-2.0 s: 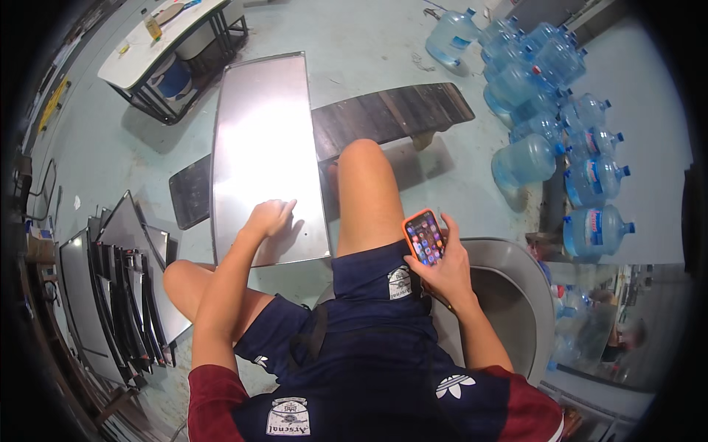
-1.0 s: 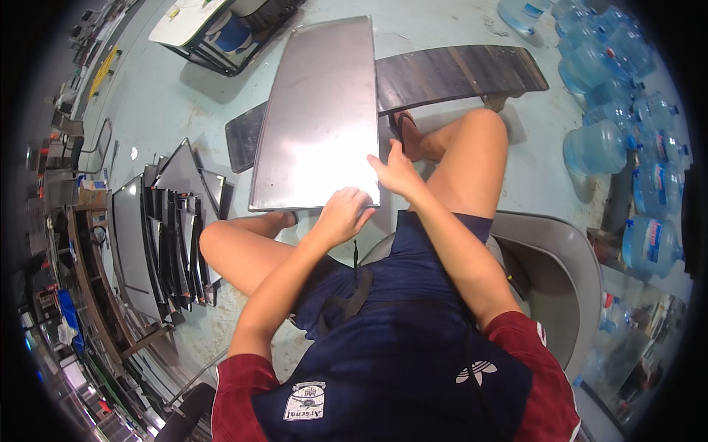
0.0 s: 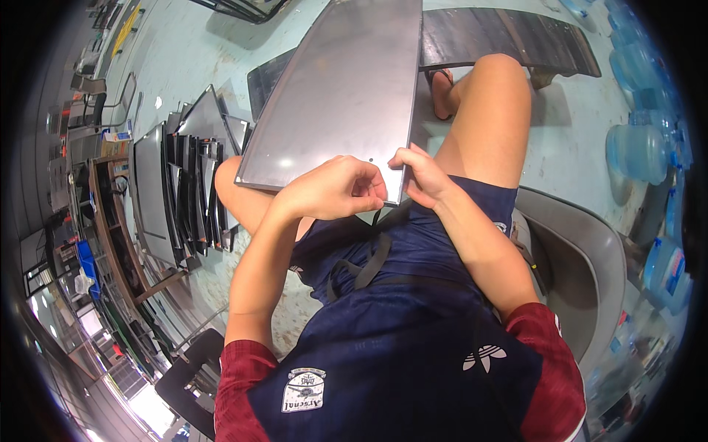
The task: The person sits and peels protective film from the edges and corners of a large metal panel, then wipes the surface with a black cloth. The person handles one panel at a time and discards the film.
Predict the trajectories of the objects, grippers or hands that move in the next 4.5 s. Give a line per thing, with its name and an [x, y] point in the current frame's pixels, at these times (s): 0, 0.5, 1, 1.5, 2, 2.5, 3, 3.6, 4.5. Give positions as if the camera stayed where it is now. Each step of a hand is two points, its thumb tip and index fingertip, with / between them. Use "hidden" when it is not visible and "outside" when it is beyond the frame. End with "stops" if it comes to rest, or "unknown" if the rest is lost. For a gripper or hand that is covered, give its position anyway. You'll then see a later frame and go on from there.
large metal panel: [343, 97] [345, 90] [344, 88] [346, 87] [345, 85] [343, 86] [342, 81] [342, 82] [336, 82]
left hand: [380, 206]/[378, 200] [377, 203]/[375, 196] [382, 203]/[377, 197] [388, 204]/[383, 198] [379, 192]/[381, 191] [373, 193]/[381, 191] [378, 189]/[382, 186] [402, 192]/[407, 181] [401, 181]/[390, 169]
right hand: [390, 155]/[388, 151] [390, 158]/[380, 146] [393, 158]/[383, 146] [394, 151]/[389, 147] [391, 157]/[382, 145] [390, 152]/[386, 146] [391, 149]/[385, 143] [416, 139]/[402, 137] [424, 124]/[410, 133]

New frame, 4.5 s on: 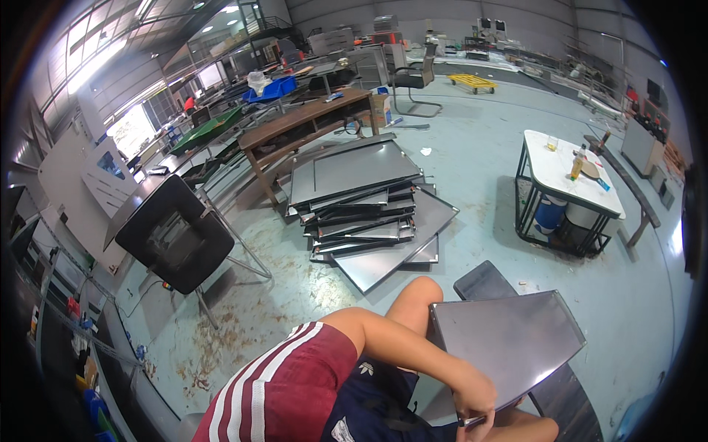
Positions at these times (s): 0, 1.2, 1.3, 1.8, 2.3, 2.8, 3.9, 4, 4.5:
large metal panel: [507, 343] [507, 343] [506, 343] [507, 354] [510, 358] [511, 357] [499, 357] stops
left hand: [460, 417]/[464, 408] [468, 431]/[468, 427] [466, 430]/[466, 427] [446, 387]/[457, 387] [456, 412]/[459, 409] [460, 406]/[456, 403] [453, 272]/[450, 271] [431, 238]/[428, 237] [433, 297]/[416, 294]
right hand: [488, 407]/[477, 401] [486, 412]/[478, 414] [486, 413]/[479, 414] [474, 410]/[479, 399] stops

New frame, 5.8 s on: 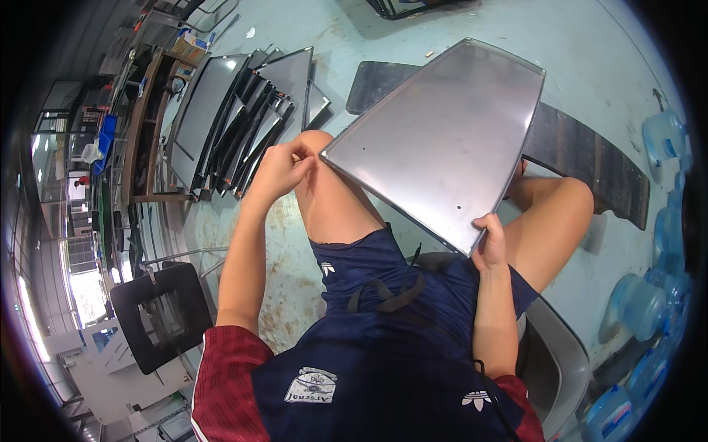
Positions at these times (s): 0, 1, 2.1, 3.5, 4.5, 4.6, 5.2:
left hand: [314, 156]/[306, 157] [315, 156]/[301, 156] [398, 220]/[405, 214] [452, 267]/[449, 263] [457, 256]/[453, 262] stops
right hand: [476, 219]/[469, 201] [461, 218]/[457, 205] [472, 218]/[468, 202] stops

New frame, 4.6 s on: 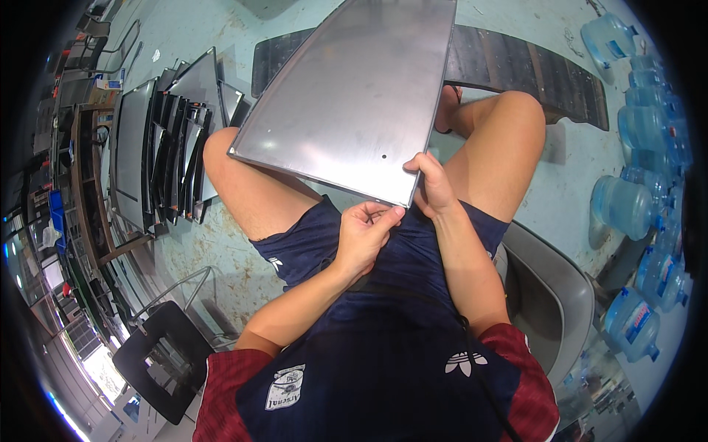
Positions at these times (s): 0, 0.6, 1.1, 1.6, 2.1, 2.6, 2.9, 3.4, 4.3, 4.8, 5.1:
large metal panel: [360, 97] [360, 97] [360, 96] [361, 95] [360, 93] [361, 92] [362, 93] [360, 94] [360, 92] [329, 86] [309, 99]
strip of black protective film: hidden hidden hidden hidden [392, 211] [393, 205] [392, 204] [393, 208] [384, 209] [257, 171] [220, 172]
left hand: [400, 208]/[398, 217] [399, 211]/[398, 214] [396, 214]/[399, 217] [395, 207]/[396, 215] [394, 212]/[394, 218] [400, 207]/[403, 215] [396, 205]/[396, 212] [392, 210]/[393, 217] [381, 214]/[378, 218] [236, 204]/[237, 208] [180, 187]/[186, 193]
right hand: [406, 161]/[395, 147] [406, 161]/[396, 148] [406, 161]/[397, 148] [406, 161]/[397, 149] [406, 161]/[396, 149] [406, 159]/[397, 150] [405, 158]/[399, 152] [405, 159]/[396, 149] [404, 159]/[396, 150] [381, 99]/[360, 110] [355, 101]/[320, 123]

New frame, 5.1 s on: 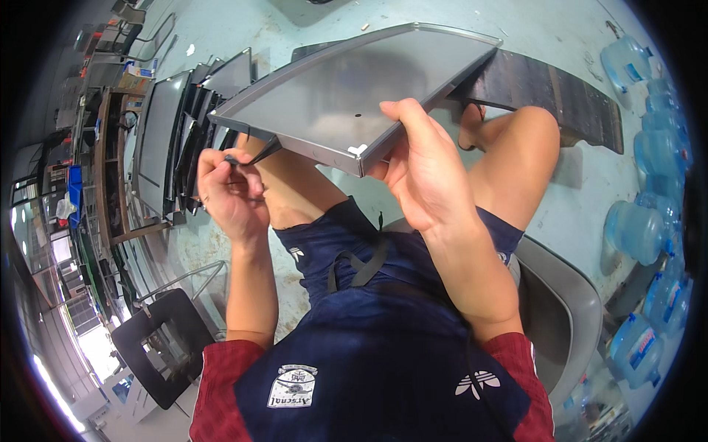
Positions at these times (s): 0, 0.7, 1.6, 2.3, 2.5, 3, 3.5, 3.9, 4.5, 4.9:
large metal panel: [354, 93] [358, 94] [375, 114] [378, 109] [377, 105] [371, 102] [386, 95] [397, 90] [395, 94] [410, 94]
strip of black protective film: [259, 154] [192, 140] [248, 149] [261, 155] [261, 151] [260, 149] [263, 142] [280, 141] [268, 139] [264, 149]
left hand: [218, 162]/[223, 169] [151, 152]/[152, 155] [254, 149]/[268, 170] [271, 165]/[273, 171] [267, 144]/[285, 156] [270, 151]/[276, 159] [272, 142]/[273, 144] [294, 139]/[294, 138] [282, 142]/[279, 146] [251, 151]/[251, 155]
right hand: [394, 99]/[361, 115] [378, 109]/[348, 125] [440, 165]/[429, 161] [446, 172]/[437, 168] [468, 157]/[453, 164] [471, 153]/[466, 162] [474, 155]/[468, 156] [477, 153]/[471, 154] [469, 157]/[466, 160] [480, 160]/[465, 146]

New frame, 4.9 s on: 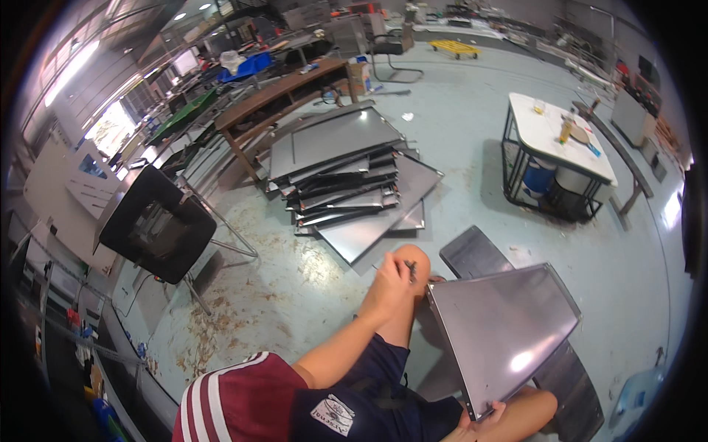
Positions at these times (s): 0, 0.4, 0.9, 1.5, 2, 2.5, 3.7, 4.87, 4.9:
large metal panel: [503, 329] [497, 333] [502, 337] [501, 337] [500, 334] [501, 333] [515, 330] [501, 357] [500, 358]
strip of black protective film: [409, 270] [385, 315] [417, 351] [415, 354] [416, 347] hidden hidden hidden hidden
left hand: [403, 262]/[398, 262] [384, 298]/[389, 313] [430, 340]/[430, 343] [430, 324]/[431, 332] [427, 322]/[428, 329] [412, 411]/[410, 408] [353, 282]/[361, 289] [439, 390]/[449, 392] [442, 407]/[451, 409]
right hand: [497, 399]/[496, 384] [494, 405]/[492, 386] [486, 397]/[492, 377] [485, 396]/[491, 376] [487, 396]/[492, 377] [485, 393]/[491, 376] [472, 394]/[492, 373] [492, 404]/[523, 373] [492, 404]/[523, 373]

